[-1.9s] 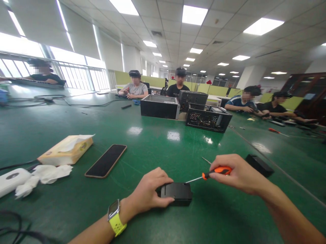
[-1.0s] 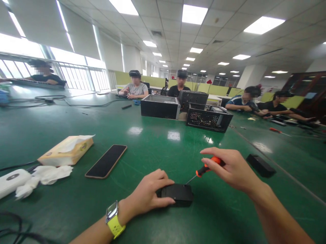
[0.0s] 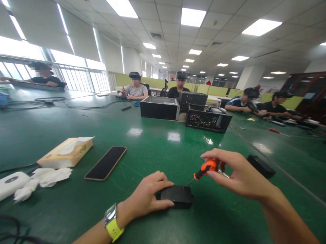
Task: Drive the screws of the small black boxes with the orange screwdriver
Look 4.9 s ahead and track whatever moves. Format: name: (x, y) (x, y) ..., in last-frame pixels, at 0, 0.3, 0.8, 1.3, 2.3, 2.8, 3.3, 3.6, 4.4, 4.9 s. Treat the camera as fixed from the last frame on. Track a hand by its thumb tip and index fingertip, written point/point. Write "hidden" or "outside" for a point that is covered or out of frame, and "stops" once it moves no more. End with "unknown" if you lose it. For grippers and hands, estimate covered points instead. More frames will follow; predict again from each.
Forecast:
orange and black screwdriver: (202, 172) (203, 172) (204, 175) (205, 174) (193, 185) (197, 187) stops
right hand: (210, 172)/(201, 160) (205, 171)/(204, 164) (209, 171)/(216, 173) (210, 166)/(211, 167) (202, 185)/(197, 176) (201, 184)/(220, 186) (201, 182)/(224, 186) (206, 184)/(209, 182) (206, 188)/(202, 185) (200, 186)/(199, 176)

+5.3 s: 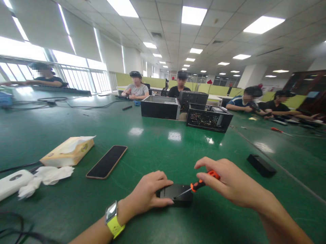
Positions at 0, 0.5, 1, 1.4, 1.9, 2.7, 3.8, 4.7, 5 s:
orange and black screwdriver: (197, 185) (196, 184) (196, 183) (196, 184) (196, 180) (194, 177) (202, 200) (192, 235) (201, 226)
right hand: (200, 176)/(196, 170) (203, 183)/(195, 177) (200, 183)/(196, 162) (199, 178)/(195, 162) (201, 170)/(197, 166) (197, 179)/(195, 165) (207, 192)/(194, 172) (188, 238)/(186, 233) (198, 220)/(200, 221)

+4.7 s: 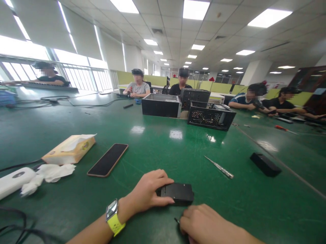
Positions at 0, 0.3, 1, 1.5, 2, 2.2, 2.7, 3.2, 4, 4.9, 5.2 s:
orange and black screwdriver: (193, 235) (202, 226) (208, 227) stops
small black box: (177, 193) (176, 192) (177, 192) (177, 192) (175, 193) (176, 191) (176, 193) (184, 192) (251, 161) stops
small black box: (265, 164) (265, 164) (265, 164) (265, 164) (265, 164) (265, 164) (265, 164) (265, 164) (263, 162) (195, 179) (183, 193)
thin clear tester screwdriver: (220, 167) (220, 167) (216, 171) (212, 183) (206, 193) (203, 196) (208, 175) stops
left hand: (175, 205)/(175, 183) (176, 204)/(175, 184) (175, 201)/(172, 185) (174, 195)/(173, 185) (174, 203)/(173, 185) (173, 199)/(173, 184) (175, 204)/(173, 185) (178, 206)/(177, 178) (170, 188)/(171, 176) (173, 196)/(173, 167) (177, 209)/(176, 186)
right hand: (188, 237)/(187, 233) (198, 220)/(201, 221) (226, 167)/(223, 171) (220, 174)/(219, 178) (212, 195)/(212, 197) (207, 202)/(205, 202) (210, 179)/(210, 173) (193, 203)/(189, 186) (257, 158)/(267, 160) (203, 188)/(201, 173) (198, 198)/(193, 179)

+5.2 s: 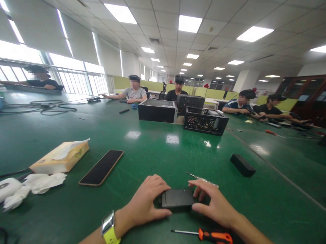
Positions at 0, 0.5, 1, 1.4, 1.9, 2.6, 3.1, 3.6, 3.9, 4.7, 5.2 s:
orange and black screwdriver: (203, 235) (205, 241) (208, 184) (209, 184) (210, 185) (211, 185) (211, 185) (211, 187) (203, 177) (201, 175) (199, 173)
left hand: (173, 216)/(172, 192) (170, 208)/(173, 192) (170, 206)/(173, 192) (171, 209)/(173, 192) (171, 210)/(172, 192) (173, 214)/(173, 192) (171, 210)/(173, 191) (172, 209)/(174, 192) (173, 205)/(176, 190) (173, 221)/(173, 192) (174, 215)/(175, 192)
right hand: (193, 204)/(189, 185) outside/(211, 239) (215, 186)/(213, 187) (216, 182)/(216, 178) (216, 182)/(217, 181) (216, 182)/(218, 181) (216, 183)/(218, 182) (218, 184)/(221, 184) (201, 174)/(203, 172) (200, 167)/(202, 168) (202, 169)/(200, 160)

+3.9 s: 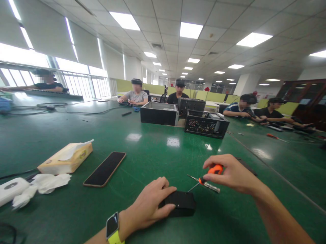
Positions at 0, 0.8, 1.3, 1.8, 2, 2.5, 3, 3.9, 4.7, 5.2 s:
orange and black screwdriver: (205, 178) (204, 177) (202, 175) (202, 174) (205, 177) (201, 174) (203, 177) (203, 179) (205, 178) (199, 185)
left hand: (176, 207)/(178, 192) (177, 222)/(176, 194) (177, 216)/(177, 194) (177, 212)/(178, 192) (177, 211)/(178, 193) stops
right hand: (204, 176)/(206, 175) (202, 169)/(204, 170) (204, 171)/(202, 163) (205, 170)/(203, 164) (205, 171)/(204, 166) (207, 171)/(202, 162) (204, 172)/(203, 166) (205, 175)/(204, 168) (207, 170)/(206, 168) (202, 175)/(203, 176)

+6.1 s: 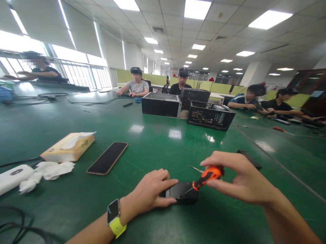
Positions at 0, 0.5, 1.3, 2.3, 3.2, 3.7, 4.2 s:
orange and black screwdriver: (200, 182) (210, 172) (212, 169) stops
thin clear tester screwdriver: (200, 171) (200, 171) (200, 171) (212, 174) (211, 184) (208, 193) (210, 186)
right hand: (209, 179)/(202, 169) (212, 161)/(212, 158) (215, 171)/(215, 169) (218, 172)/(218, 172) (216, 178)/(219, 183) (210, 195)/(214, 197) (216, 193)/(216, 193)

